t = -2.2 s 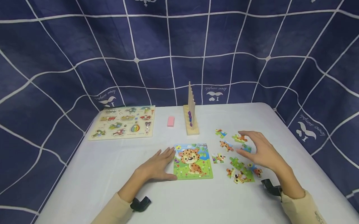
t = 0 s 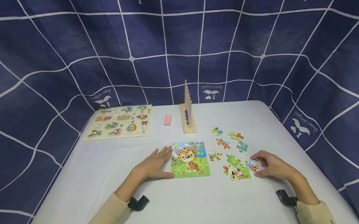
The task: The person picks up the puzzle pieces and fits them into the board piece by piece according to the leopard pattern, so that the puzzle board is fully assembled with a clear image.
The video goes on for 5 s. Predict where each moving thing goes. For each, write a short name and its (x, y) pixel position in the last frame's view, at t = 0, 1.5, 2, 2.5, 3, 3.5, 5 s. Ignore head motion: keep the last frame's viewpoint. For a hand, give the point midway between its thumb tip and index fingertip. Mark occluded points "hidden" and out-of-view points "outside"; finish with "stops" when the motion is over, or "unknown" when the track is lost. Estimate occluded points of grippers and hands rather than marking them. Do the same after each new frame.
puzzle piece with yellow flower and leopard ear: (252, 166) (235, 156) (214, 149) (193, 149) (179, 150) stops
right hand: (253, 170) (237, 159) (215, 153) (193, 152) (180, 154) stops

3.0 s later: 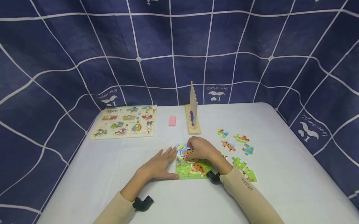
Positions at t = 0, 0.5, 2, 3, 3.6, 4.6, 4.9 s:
right hand: (185, 155) (183, 155) (182, 154) (186, 154) (205, 154) (231, 150) (230, 150)

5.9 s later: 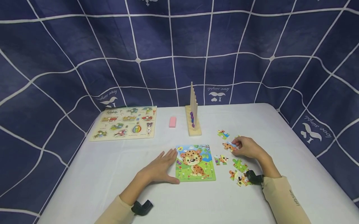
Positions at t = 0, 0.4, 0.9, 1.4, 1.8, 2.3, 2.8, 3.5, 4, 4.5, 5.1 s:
puzzle piece with spotted leopard forehead: (229, 147) (228, 148) (220, 146) (203, 148) (195, 151) (192, 152) stops
right hand: (232, 150) (232, 150) (223, 148) (204, 149) (195, 152) (193, 154) (193, 154) (193, 154) (192, 154) (191, 154) (189, 155)

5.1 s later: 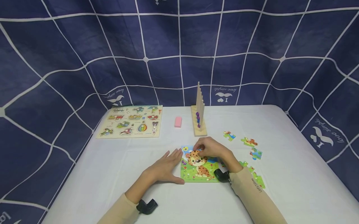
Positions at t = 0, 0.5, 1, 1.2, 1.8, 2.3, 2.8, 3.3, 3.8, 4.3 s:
right hand: (195, 155) (196, 154) (198, 155) (199, 156) (208, 157) (222, 156) (240, 154) (250, 156) (256, 159) (259, 159)

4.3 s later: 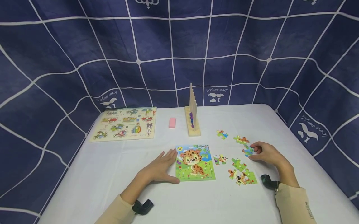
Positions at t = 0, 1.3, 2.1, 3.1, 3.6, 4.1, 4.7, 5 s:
puzzle piece with blue sky and leaves: (248, 151) (249, 151) (247, 153) (228, 151) (208, 150) (204, 151) stops
right hand: (250, 155) (253, 154) (250, 156) (231, 154) (212, 153) (205, 153) (204, 153) (202, 154)

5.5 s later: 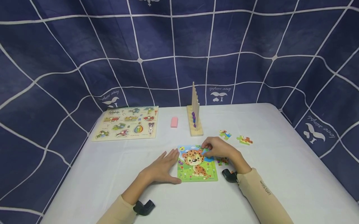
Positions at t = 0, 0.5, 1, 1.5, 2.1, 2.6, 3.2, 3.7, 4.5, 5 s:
right hand: (202, 155) (201, 154) (201, 154) (201, 154) (205, 152) (212, 155) (223, 163) (225, 164) stops

